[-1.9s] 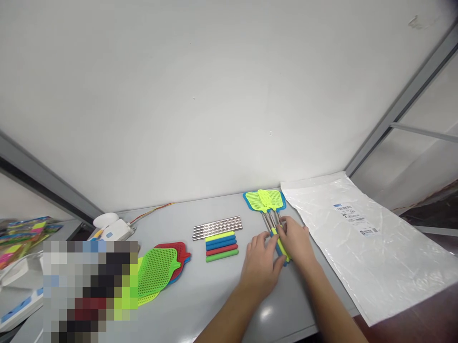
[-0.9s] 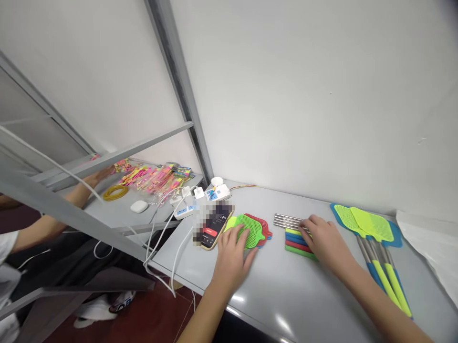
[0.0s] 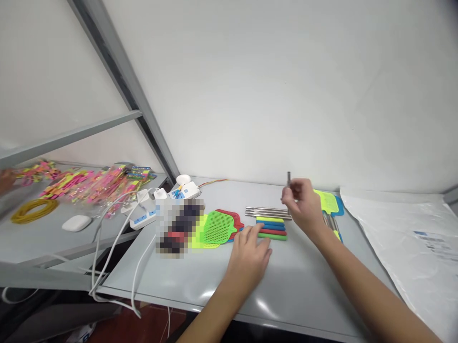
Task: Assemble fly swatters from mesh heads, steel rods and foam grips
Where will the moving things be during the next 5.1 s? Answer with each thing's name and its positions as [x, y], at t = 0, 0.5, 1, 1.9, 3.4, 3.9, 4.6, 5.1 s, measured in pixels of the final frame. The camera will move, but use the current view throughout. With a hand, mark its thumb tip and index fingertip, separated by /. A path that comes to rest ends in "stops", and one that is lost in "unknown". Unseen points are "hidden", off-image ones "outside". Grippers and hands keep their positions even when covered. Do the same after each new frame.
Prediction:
green foam grip: [273, 236] [270, 247] [282, 262] [283, 244] hidden [312, 247] stops
telescopic steel rod: [289, 183] [321, 244] [313, 249] [347, 238] [332, 234] [351, 236] [358, 230] [346, 225]
left hand: [265, 249]/[268, 243] [264, 252]/[266, 250] [288, 272]/[287, 255] [297, 245]/[297, 249] [327, 236]/[326, 231] [322, 248]/[318, 257] [321, 248]/[311, 255] [320, 248]/[313, 257]
right hand: [286, 190]/[286, 187] [344, 228]/[328, 243] [323, 237]/[317, 257] [343, 232]/[345, 247] [338, 233]/[334, 225] [354, 228]/[344, 229] [376, 211]/[362, 227] [356, 206]/[348, 225]

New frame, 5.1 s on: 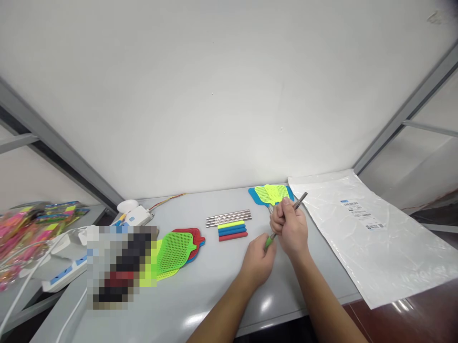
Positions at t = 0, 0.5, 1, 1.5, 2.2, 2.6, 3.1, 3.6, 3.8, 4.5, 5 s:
green foam grip: [268, 243] [267, 244] [236, 261] hidden hidden hidden hidden [143, 320] [132, 330] [206, 301] hidden
telescopic steel rod: [290, 214] [280, 222] [242, 241] [228, 244] [225, 246] [222, 249] [209, 256] [126, 287] [105, 294] [202, 254] [225, 247]
green mesh swatter head: [175, 252] [175, 252] [175, 252] [175, 252] [175, 252] [175, 252] [175, 252] [166, 256] [166, 256] [214, 198] [224, 206]
left hand: [274, 242]/[269, 252] [273, 240]/[275, 248] [243, 255]/[249, 258] [231, 258]/[237, 246] [230, 263]/[234, 249] [229, 261]/[233, 249] [220, 262]/[227, 255] [119, 303]/[157, 297] [106, 306]/[140, 300] [205, 264]/[210, 274] [229, 255]/[233, 267]
right hand: [285, 199]/[283, 216] [266, 215]/[263, 221] [237, 226]/[237, 255] [206, 241]/[217, 265] [203, 246]/[217, 264] [201, 248]/[216, 265] [184, 265]/[191, 273] [168, 271]/[163, 253] [168, 273]/[164, 260] [223, 207]/[215, 202] [237, 212]/[229, 212]

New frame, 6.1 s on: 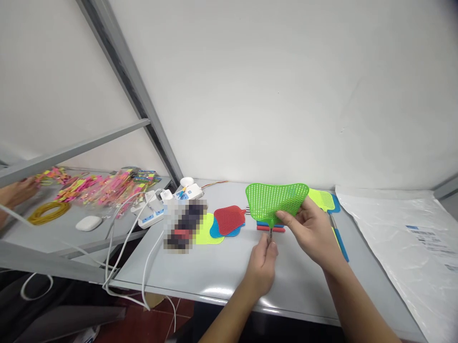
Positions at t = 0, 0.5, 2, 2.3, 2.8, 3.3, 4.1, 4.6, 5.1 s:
telescopic steel rod: [270, 235] [272, 237] [247, 239] [257, 246] [237, 244] [251, 245] [236, 231] [218, 226] [210, 217]
green mesh swatter head: [276, 202] [276, 209] [209, 210] [230, 217] [179, 206] [205, 217] [150, 189] [121, 188] [98, 172]
left hand: [274, 242]/[277, 250] [274, 242]/[277, 252] [228, 223]/[243, 224] [251, 237]/[264, 241] [209, 222]/[220, 226] [236, 235]/[249, 240] [226, 221]/[239, 229] [195, 212]/[210, 217] [216, 215]/[229, 224]
right hand: [280, 212]/[281, 204] [279, 216]/[283, 214] [262, 253]/[263, 264] [260, 252]/[250, 247] [266, 263]/[275, 281] [262, 254]/[270, 270] [277, 251]/[283, 265] [276, 249]/[284, 264] [282, 248]/[289, 264]

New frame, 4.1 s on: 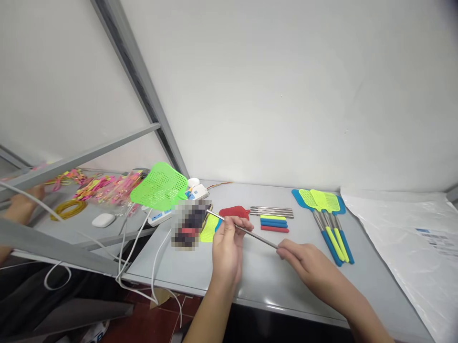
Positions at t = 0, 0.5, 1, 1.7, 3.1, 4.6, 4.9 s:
telescopic steel rod: [240, 228] [223, 222] [216, 214] [224, 195] [216, 196] [233, 185] [233, 189]
green mesh swatter head: [161, 187] [136, 185] [118, 171] [133, 130] [128, 124] [153, 92] [145, 95]
left hand: [230, 218]/[243, 226] [202, 209]/[215, 214] [221, 212]/[233, 221] [256, 212]/[268, 222] [269, 232]/[273, 243] [279, 227]/[283, 226] [280, 225]/[283, 226]
right hand: [280, 248]/[285, 262] [278, 245]/[287, 261] [284, 245]/[291, 261] [305, 249]/[308, 263] [305, 263]/[304, 270] [304, 259]/[308, 272] [307, 261]/[312, 276]

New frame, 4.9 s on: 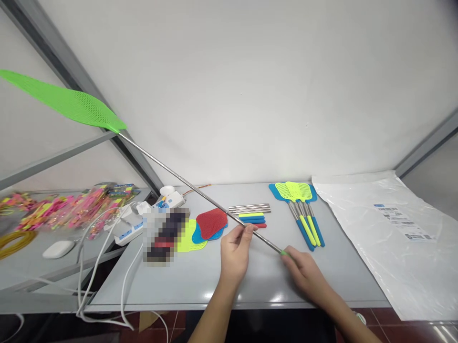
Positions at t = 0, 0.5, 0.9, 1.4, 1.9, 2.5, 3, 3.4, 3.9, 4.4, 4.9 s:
green foam grip: [286, 254] [286, 259] [290, 265] [279, 260] [277, 265] [276, 268] [283, 261] [289, 256] [295, 249] [316, 221] [314, 220]
telescopic steel rod: [203, 194] [201, 202] [208, 217] [212, 223] [229, 233] [242, 246] [256, 253] [256, 246] [282, 230] [309, 195] [304, 203]
green mesh swatter head: [72, 104] [41, 111] [66, 153] [87, 172] [145, 185] [183, 207] [219, 219] [217, 219] [261, 193] [302, 169] [296, 180]
left hand: [250, 226]/[255, 225] [244, 230]/[250, 230] [231, 228]/[239, 230] [221, 232]/[233, 224] [236, 237]/[246, 230] [216, 226]/[231, 223] [222, 230]/[229, 220] [230, 231]/[235, 232] [267, 204]/[271, 211] [305, 236]/[309, 231] [307, 241]/[309, 237]
right hand: [281, 255]/[288, 268] [284, 260]/[290, 273] [282, 266]/[291, 278] [274, 264]/[285, 279] [273, 267]/[282, 285] [274, 270]/[283, 289] [270, 265]/[280, 285] [266, 258]/[276, 273] [291, 248]/[289, 246] [311, 201]/[314, 207] [305, 210]/[307, 213]

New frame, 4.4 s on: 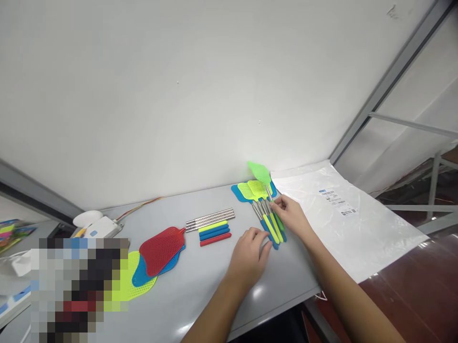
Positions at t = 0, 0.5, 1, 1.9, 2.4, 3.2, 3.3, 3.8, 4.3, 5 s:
telescopic steel rod: [270, 196] [266, 204] [266, 204] [265, 210] stops
green mesh swatter head: [259, 172] [255, 183] [254, 187] [248, 196] stops
telescopic steel rod: hidden hidden hidden hidden [203, 231] [204, 191] [216, 191] [253, 231] [244, 244] [220, 247]
red foam grip: [215, 239] [215, 239] [215, 239] [215, 239] [215, 239] [215, 239] [215, 239] [218, 253] [211, 271] [215, 270]
left hand: [269, 242]/[273, 235] [272, 246]/[274, 241] [270, 246]/[273, 243] [228, 267]/[233, 262] [159, 288]/[167, 277] [200, 260]/[204, 254] [204, 256]/[207, 251] [206, 271]/[210, 266] [208, 278]/[210, 262] [216, 276]/[220, 269]
right hand: [272, 202]/[275, 207] [268, 211]/[270, 214] [268, 212]/[270, 212] [243, 240]/[245, 240] [198, 222]/[201, 224] [201, 197]/[201, 193] [213, 196]/[213, 193] [255, 207]/[258, 223] [243, 221]/[249, 238] [227, 214]/[233, 244]

